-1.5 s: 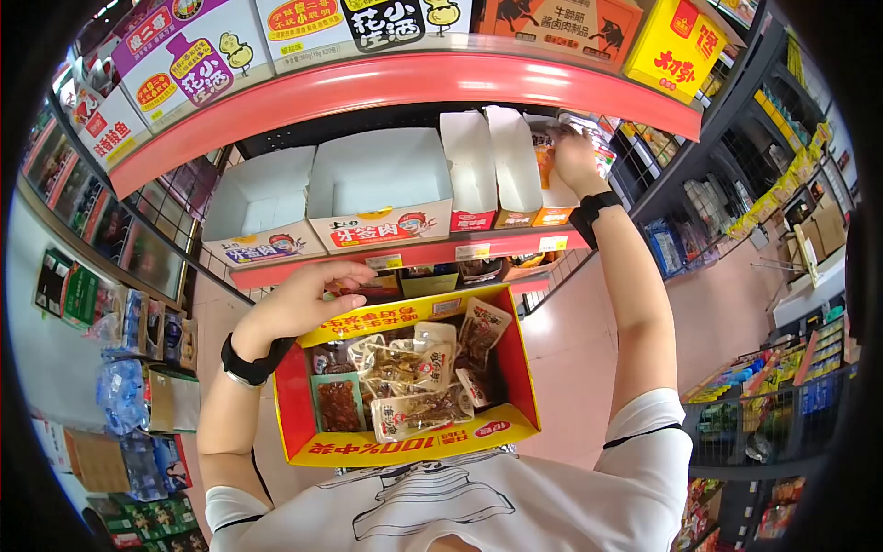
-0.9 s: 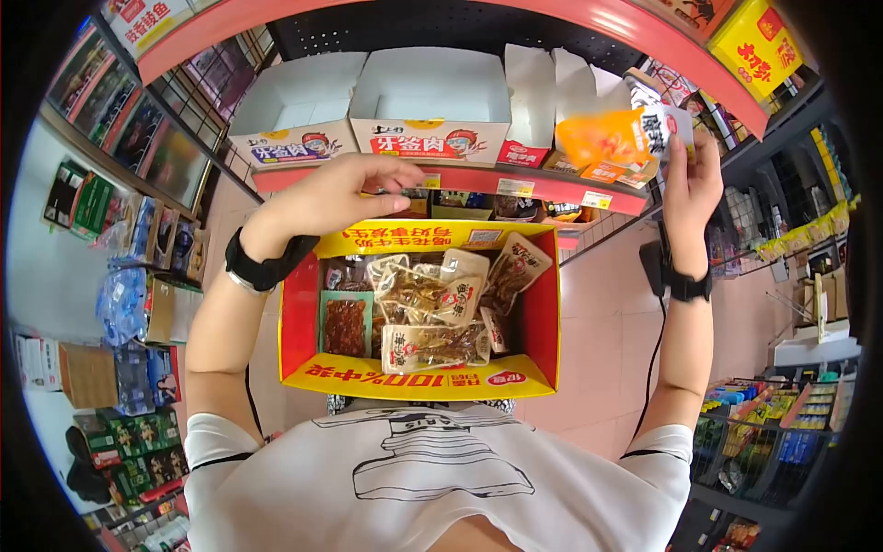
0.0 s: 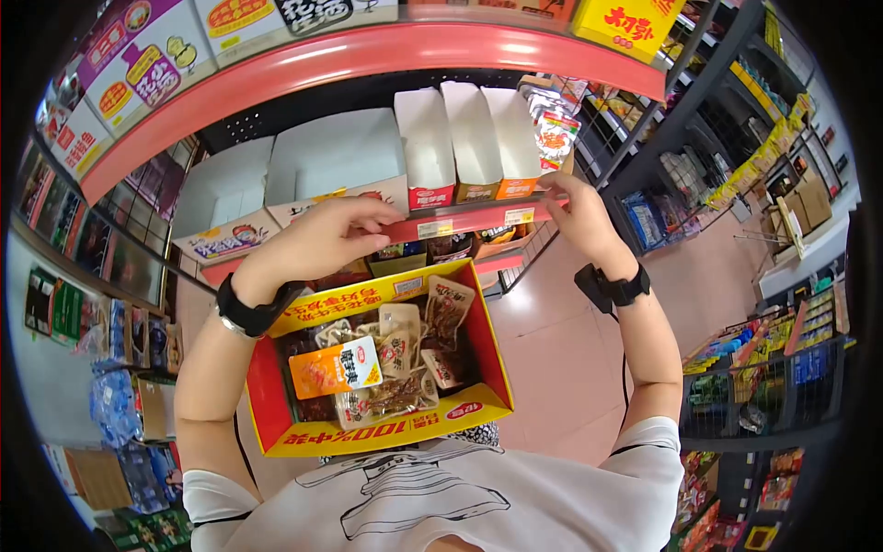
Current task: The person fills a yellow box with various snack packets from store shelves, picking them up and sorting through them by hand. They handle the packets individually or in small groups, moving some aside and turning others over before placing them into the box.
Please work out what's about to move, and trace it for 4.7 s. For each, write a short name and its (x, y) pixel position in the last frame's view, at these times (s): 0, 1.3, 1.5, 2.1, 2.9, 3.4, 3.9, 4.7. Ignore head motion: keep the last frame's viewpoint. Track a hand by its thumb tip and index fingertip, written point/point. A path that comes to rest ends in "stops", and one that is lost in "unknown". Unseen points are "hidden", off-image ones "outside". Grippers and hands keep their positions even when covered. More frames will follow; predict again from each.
bunch of silver snack packets: (555, 138) (547, 131) (550, 135) (550, 161) (429, 340) (433, 324) (438, 324) (381, 317)
bunch of silver snack packets: hidden hidden hidden (548, 107) (550, 123) (545, 121) (549, 121) (510, 197)
left hand: (385, 242)/(400, 218) (500, 225)/(514, 197) (499, 224)/(514, 198) (515, 172)/(511, 99) (391, 349)/(402, 314) (395, 337)/(401, 300) (408, 331)/(412, 295) (417, 267)/(415, 186)
right hand: (548, 202)/(545, 184) (554, 139)/(556, 120) (557, 147)/(561, 129) (561, 161)/(569, 152) (563, 136)/(564, 113) (555, 125)/(551, 101) (562, 127)/(560, 111) (562, 175)/(568, 167)

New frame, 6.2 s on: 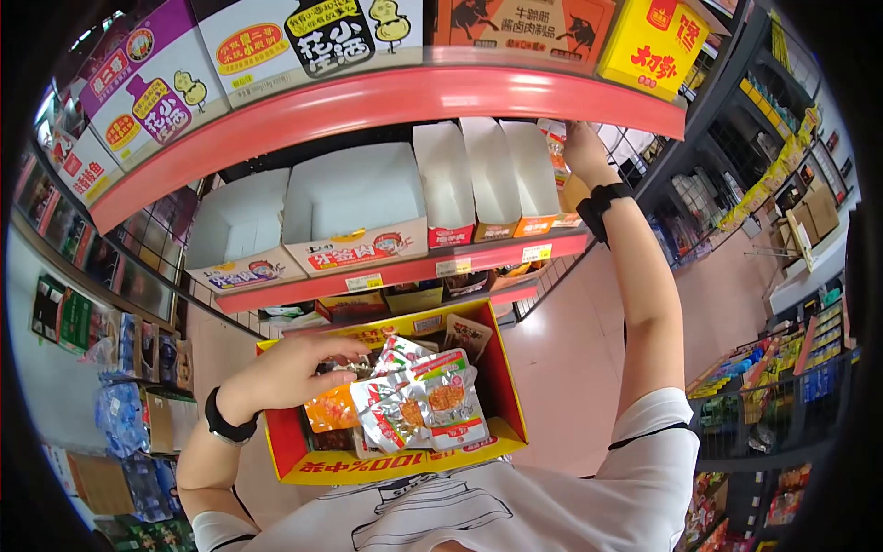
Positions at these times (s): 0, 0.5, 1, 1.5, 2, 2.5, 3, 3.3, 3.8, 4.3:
bunch of silver snack packets: (556, 149) (557, 148) (557, 151) (597, 147) (414, 370) (409, 355) (454, 340) (492, 315) (447, 395) (445, 399)
bunch of silver snack packets: hidden hidden hidden hidden hidden hidden (359, 327) (344, 366) (353, 412) (342, 421)
left hand: (353, 381)/(362, 351) (346, 375)/(354, 345) (343, 375)/(354, 348) (356, 375)/(365, 336) (388, 445)/(419, 329) (383, 393)/(397, 366) (342, 359)/(360, 358) (327, 388)/(332, 388) (317, 417)/(320, 372) (258, 392)/(249, 365)
right hand: (569, 134)/(564, 108) (566, 136)/(564, 113) (555, 144)/(561, 132) (602, 165)/(609, 152) (459, 385)/(448, 350) (434, 381)/(423, 320) (479, 352)/(485, 325) (514, 321)/(514, 289) (480, 393)/(462, 359) (507, 365)/(510, 326)

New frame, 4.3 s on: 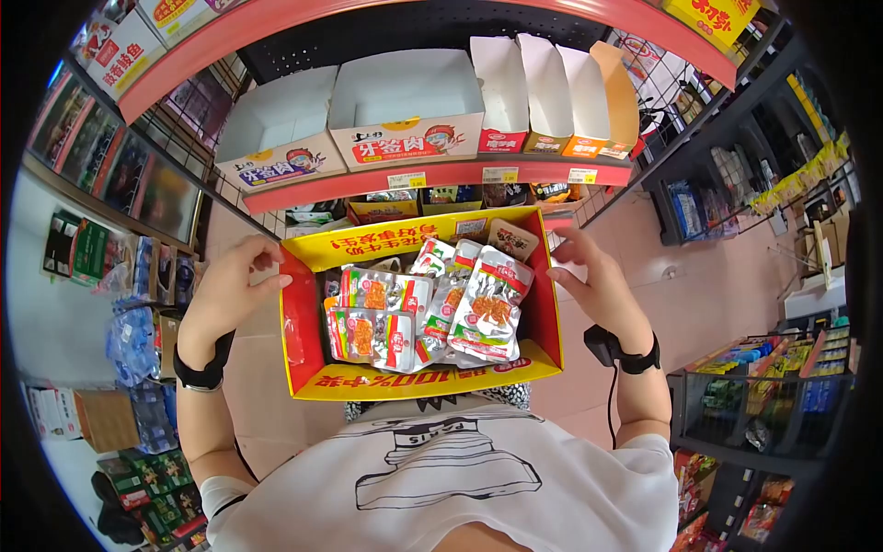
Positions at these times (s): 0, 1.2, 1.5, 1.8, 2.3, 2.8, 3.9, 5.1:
yellow cardboard box with red interior: (418, 306) (416, 328) (411, 321) (407, 311) (410, 305) (422, 299) (451, 290) (451, 290)
bunch of silver snack packets: (483, 306) (483, 306) (483, 306) (483, 306) (483, 306) (483, 306) (467, 306) (454, 226)
left hand: (283, 282)/(277, 252) (283, 325)/(292, 280) (277, 314)/(284, 274) (275, 312)/(282, 274) (283, 309)/(290, 272) (298, 304)/(305, 273) (451, 309)/(417, 298) (459, 203)/(464, 209)
right hand: (554, 272)/(561, 231) (549, 328)/(554, 276) (548, 261)/(548, 246) (619, 150)/(623, 126) (613, 165)/(613, 158) (590, 149)/(590, 122) (507, 288)/(463, 253) (497, 229)/(483, 172)

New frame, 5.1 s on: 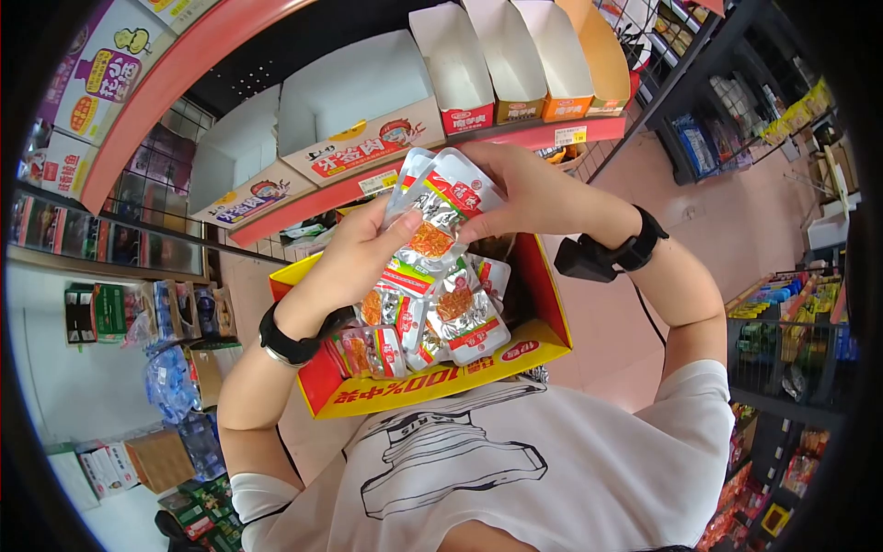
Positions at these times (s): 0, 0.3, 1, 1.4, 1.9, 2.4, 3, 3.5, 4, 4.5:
bunch of silver snack packets: (432, 225) (434, 221) (440, 157) (524, 119) (630, 46) (584, 24) (584, 23) (585, 22) (590, 28) (590, 28)
left hand: (416, 213)/(429, 214) (418, 216)/(428, 203) (409, 127)/(438, 134) (506, 116)/(493, 125) (473, 208)/(471, 194) (430, 308)/(437, 281) (428, 309)/(437, 274) (427, 309)/(437, 273) (427, 305)/(437, 270) (435, 296)/(441, 254)
right hand: (461, 235)/(437, 170) (458, 205)/(453, 179) (476, 151)/(469, 130) (537, 118)/(534, 100) (627, 48)/(645, 37) (578, 27)/(592, 25) (594, 30)/(605, 12) (583, 32)/(602, 4) (593, 82)/(586, 76) (607, 110)/(600, 96)

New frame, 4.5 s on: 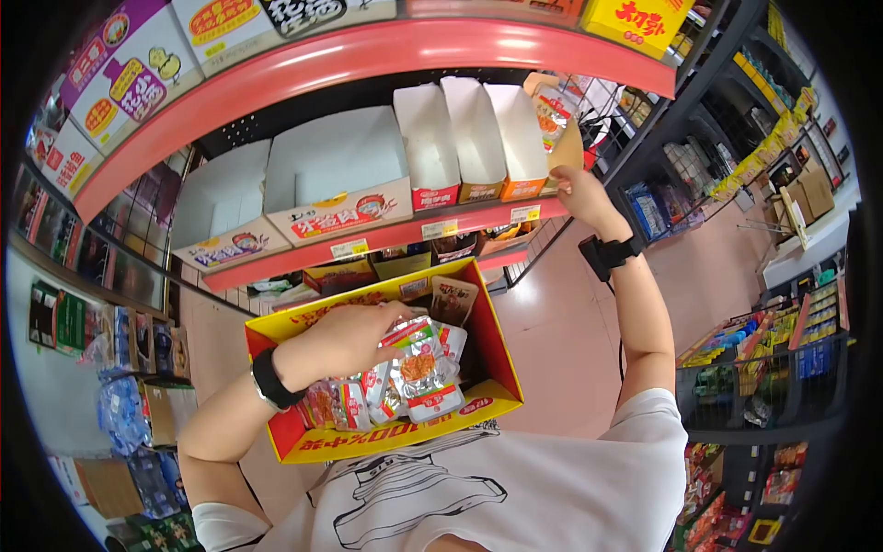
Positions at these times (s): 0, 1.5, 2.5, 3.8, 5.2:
bunch of silver snack packets: (419, 367) (434, 312) (418, 269) (555, 123) (554, 126)
bunch of silver snack packets: (338, 402) (332, 384) (334, 402) (334, 402) (360, 378)
left hand: (400, 356)/(405, 319) (313, 358)/(312, 346) (399, 274)/(391, 234) (347, 371)/(347, 352) (358, 364)/(354, 351)
right hand: (561, 190)/(555, 177) (451, 288)/(446, 278) (454, 243)/(451, 241) (571, 112)/(572, 99) (415, 348)/(418, 336)

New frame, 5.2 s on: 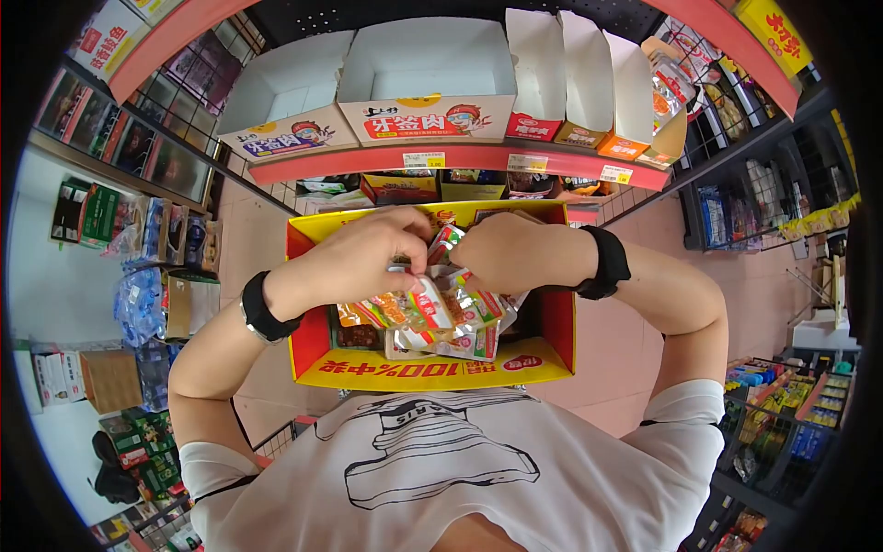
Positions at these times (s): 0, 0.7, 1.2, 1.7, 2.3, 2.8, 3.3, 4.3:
bunch of silver snack packets: (414, 306) (435, 212) (454, 208) (449, 191) (453, 195) (496, 197) (705, 94) (668, 95)
left hand: (414, 289)/(412, 273) (423, 171)/(411, 172) (423, 152)/(425, 133) (414, 126)/(420, 141) (429, 130)/(447, 137) (479, 160)/(481, 151) (442, 167)/(449, 142) (419, 294)/(439, 226)
right hand: (479, 285)/(484, 273) (470, 172)/(460, 168) (471, 180)/(474, 111) (481, 160)/(463, 110) (487, 158)/(511, 164) (502, 208)/(502, 191) (726, 113)/(732, 107) (686, 105)/(694, 73)

